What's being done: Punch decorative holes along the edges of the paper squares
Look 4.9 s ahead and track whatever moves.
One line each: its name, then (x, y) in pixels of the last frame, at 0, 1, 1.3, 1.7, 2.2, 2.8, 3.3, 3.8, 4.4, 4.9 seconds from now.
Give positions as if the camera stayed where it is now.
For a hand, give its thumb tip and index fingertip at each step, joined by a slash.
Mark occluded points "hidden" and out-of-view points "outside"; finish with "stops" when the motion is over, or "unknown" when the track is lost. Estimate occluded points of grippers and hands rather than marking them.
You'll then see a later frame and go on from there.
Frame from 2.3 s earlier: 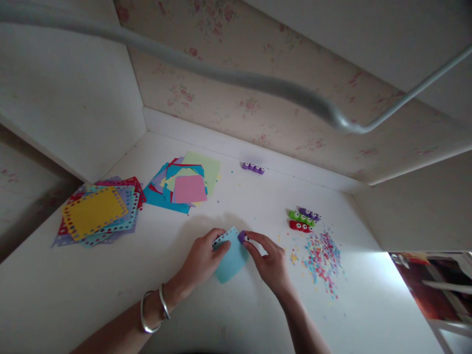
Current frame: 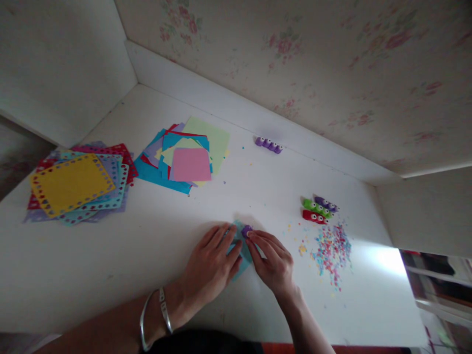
light blue paper square: hidden (242, 252) (244, 249) (245, 249) (243, 246) (237, 245) (244, 247) (244, 242) (244, 239) (243, 238)
purple craft punch: (247, 232) (274, 232) (312, 220) (320, 198) (317, 198) stops
purple craft punch: (278, 149) (278, 149) (278, 149) (278, 149) (278, 149) (282, 158) (278, 211) (271, 235) (269, 236) (267, 236)
right hand: (252, 245)/(247, 237) (278, 239)/(276, 229) (321, 229)/(320, 220) (327, 199)/(323, 191) (306, 180)/(302, 172) (276, 156)/(278, 151) (281, 217)/(279, 206) (274, 242)/(274, 231) (270, 245)/(271, 234) (269, 243)/(270, 233)

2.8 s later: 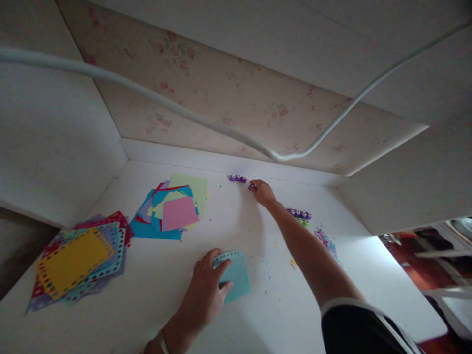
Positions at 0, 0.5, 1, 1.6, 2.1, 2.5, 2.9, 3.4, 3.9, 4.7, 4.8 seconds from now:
light blue paper square: (232, 275) (236, 274) (235, 268) (234, 266) (233, 264) (232, 266) (235, 266) (236, 272) (240, 275) stops
purple craft punch: (252, 187) (257, 232) (258, 255) (255, 257) (254, 257) (253, 259) (249, 260) stops
left hand: (223, 281)/(231, 262) (231, 273)/(236, 274) (232, 268)/(231, 257) (231, 266)/(230, 255) (231, 265)/(230, 255) (231, 266)/(230, 255) (238, 277)/(234, 254) (243, 299)/(248, 285) (240, 293)/(245, 278) stops
right hand: (248, 187)/(248, 183) (259, 236)/(257, 228) (259, 261)/(259, 251) (257, 264)/(256, 254) (256, 263)/(255, 254) (255, 265)/(252, 255) (252, 267)/(246, 260) (254, 276)/(246, 265) (254, 273)/(246, 262) (249, 267)/(243, 264) (249, 268)/(243, 264)

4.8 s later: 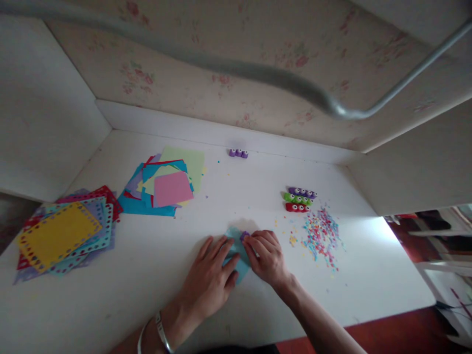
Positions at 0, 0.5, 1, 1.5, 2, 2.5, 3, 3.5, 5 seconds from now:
light blue paper square: (237, 252) (238, 254) (238, 255) (231, 248) (228, 245) (231, 248) (237, 240) stops
purple craft punch: (244, 236) (277, 219) (290, 187) (288, 187) stops
purple craft punch: (244, 154) (244, 154) (244, 154) (244, 154) (243, 153) (252, 164) (259, 219) (259, 225) (247, 231)
left hand: (236, 270)/(242, 256) (236, 272)/(240, 257) (232, 270)/(239, 256) (219, 260)/(231, 244) (216, 260)/(229, 246) (216, 259)/(230, 247) (226, 249)/(230, 242) (232, 253)/(231, 242) (232, 256)/(233, 240)
right hand: (245, 246)/(239, 242) (283, 224)/(282, 217) (294, 187)/(290, 181) (273, 179)/(270, 174) (246, 161)/(243, 150) (251, 165)/(249, 163) (264, 225)/(261, 216) (264, 232)/(261, 224) (253, 237)/(247, 232)

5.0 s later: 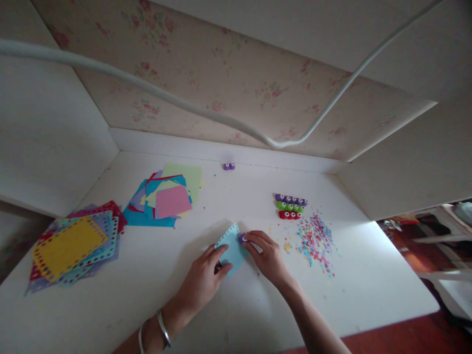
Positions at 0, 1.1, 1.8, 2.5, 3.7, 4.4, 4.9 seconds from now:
purple craft punch: (242, 238) (243, 237) (243, 238) (243, 238) (302, 194) (290, 193) (290, 193)
right hand: (247, 243)/(242, 239) (248, 247)/(241, 238) (248, 249)/(239, 242) (245, 247)/(237, 241) (302, 190)/(304, 188) (303, 195)/(304, 192) unknown

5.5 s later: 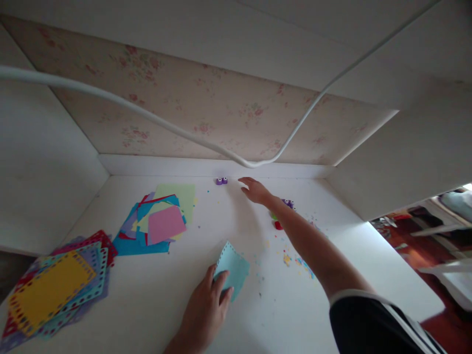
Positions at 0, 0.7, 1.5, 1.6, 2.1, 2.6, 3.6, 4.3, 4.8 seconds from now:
light blue paper square: (232, 270) (214, 257) (215, 256) (215, 256) (214, 257) (217, 259) (220, 265) stops
purple craft punch: (224, 181) (227, 184) (238, 250) (237, 250) (236, 254) (235, 259) stops
left hand: (229, 286)/(228, 274) (215, 273)/(215, 267) (216, 271)/(214, 262) (216, 271)/(215, 261) (217, 271)/(215, 261) (223, 278)/(219, 258) (226, 285)/(227, 268) stops
right hand: (243, 188)/(238, 180) (222, 185)/(223, 181) (241, 256)/(239, 251) (241, 255)/(239, 251) (238, 260)/(236, 255) (237, 264)/(234, 257) (240, 267)/(232, 262) (240, 268)/(230, 259) (236, 267)/(230, 263)

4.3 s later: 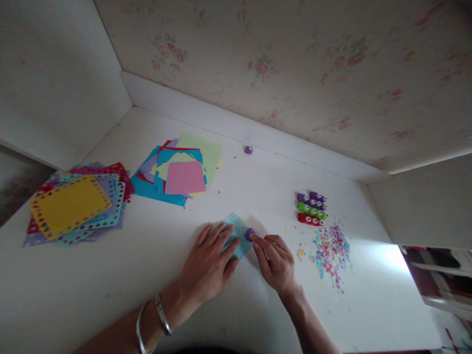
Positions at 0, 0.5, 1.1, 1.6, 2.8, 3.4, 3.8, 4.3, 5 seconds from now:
purple craft punch: (250, 234) (250, 234) (277, 226) (319, 190) (310, 193) stops
purple craft punch: (249, 149) (249, 149) (249, 149) (249, 149) (251, 164) (268, 236) (264, 237) stops
left hand: (238, 257)/(241, 242) (238, 258)/(242, 243) (236, 257)/(241, 242) (231, 255)/(241, 242) (218, 245)/(219, 217) (235, 249)/(224, 217) (237, 256)/(228, 222) stops
right hand: (257, 248)/(250, 237) (251, 245)/(246, 239) (280, 231)/(277, 225) (324, 191)/(321, 186) (253, 165)/(250, 162) (271, 246)/(268, 230) (269, 248)/(266, 232) (265, 250)/(262, 238) (265, 250)/(262, 238)

